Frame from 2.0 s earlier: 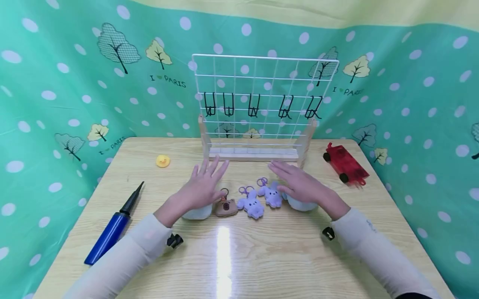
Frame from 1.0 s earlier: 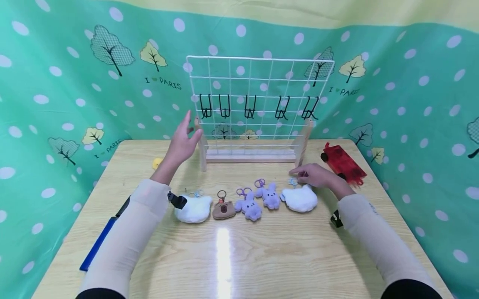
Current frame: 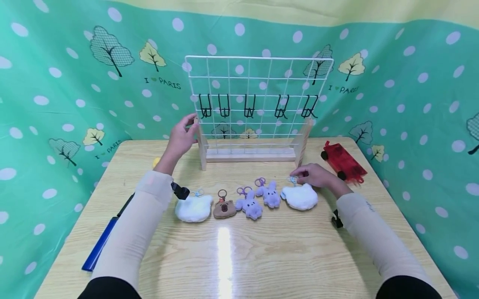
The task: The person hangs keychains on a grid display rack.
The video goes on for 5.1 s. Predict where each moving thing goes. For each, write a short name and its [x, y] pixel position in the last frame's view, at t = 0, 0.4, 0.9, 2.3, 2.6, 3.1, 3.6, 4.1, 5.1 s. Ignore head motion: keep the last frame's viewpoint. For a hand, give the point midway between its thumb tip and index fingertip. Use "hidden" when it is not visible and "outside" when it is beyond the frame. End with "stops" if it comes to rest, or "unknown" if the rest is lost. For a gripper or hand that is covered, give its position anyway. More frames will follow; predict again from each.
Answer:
white plush cat keychain: [301, 198] [300, 198] [300, 198] [302, 147] [307, 148] [307, 144] [304, 139] stops
right hand: [293, 179] [293, 179] [297, 179] [315, 128] [318, 122] [319, 118] [318, 126] [311, 140] [274, 163]

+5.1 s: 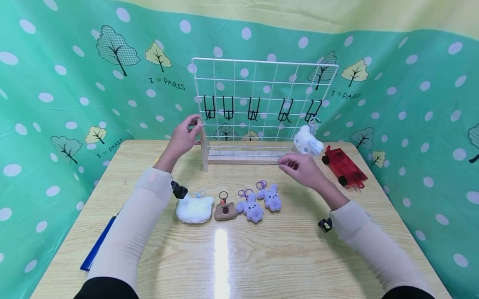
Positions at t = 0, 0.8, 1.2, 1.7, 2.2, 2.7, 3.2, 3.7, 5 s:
purple plush bunny keychain: [272, 199] [272, 199] [272, 201] [272, 200] [272, 200] [271, 193] [272, 182] [274, 168] [282, 144]
right hand: [277, 166] [259, 180] [256, 185] [259, 188] [262, 183] [266, 175] [269, 165] [274, 153] [287, 125]

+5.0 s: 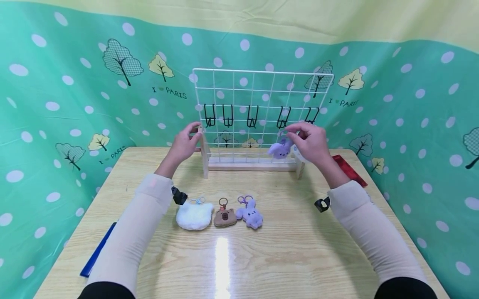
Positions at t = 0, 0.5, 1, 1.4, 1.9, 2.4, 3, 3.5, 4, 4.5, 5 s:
right hand: [285, 131] [287, 128] [288, 133] [280, 146] [266, 163] [255, 178] [249, 191] [246, 197] [245, 199] [248, 200] [249, 200]

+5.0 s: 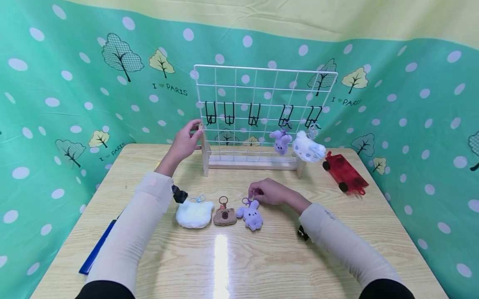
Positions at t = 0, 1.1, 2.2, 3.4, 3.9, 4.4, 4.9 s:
purple plush bunny keychain: [251, 217] [253, 197] [247, 161] [254, 142] stops
left hand: [199, 125] [199, 124] [198, 124] [199, 124] [191, 127] [193, 160] [186, 191]
right hand: [249, 199] [251, 179] [248, 144] [259, 124] [273, 124] [316, 110] [333, 115]

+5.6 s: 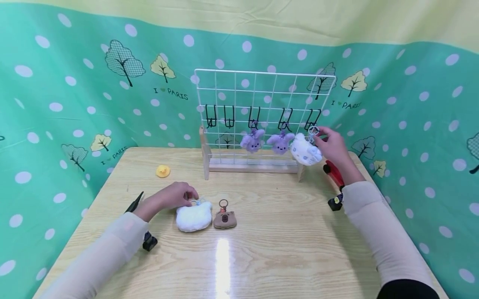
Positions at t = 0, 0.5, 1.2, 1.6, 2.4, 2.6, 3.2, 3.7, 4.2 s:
white plush cat keychain: [194, 218] [194, 217] [194, 217] [194, 217] [194, 217] [194, 217] [197, 212] [200, 206] [204, 201]
left hand: [190, 205] [190, 204] [192, 201] [191, 202] [195, 196] [196, 194] [198, 188] [201, 184] [206, 179]

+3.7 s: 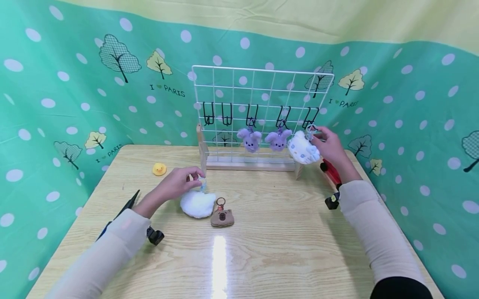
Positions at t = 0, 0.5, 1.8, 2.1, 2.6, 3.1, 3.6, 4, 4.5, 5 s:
white plush cat keychain: [198, 204] [201, 199] [214, 166] [224, 154] [231, 150] [233, 144] [233, 144] [233, 145] [232, 145] [228, 147]
left hand: [198, 182] [203, 178] [214, 147] [219, 139] [223, 132] [225, 128] [225, 126] [226, 126] [225, 124] [220, 133]

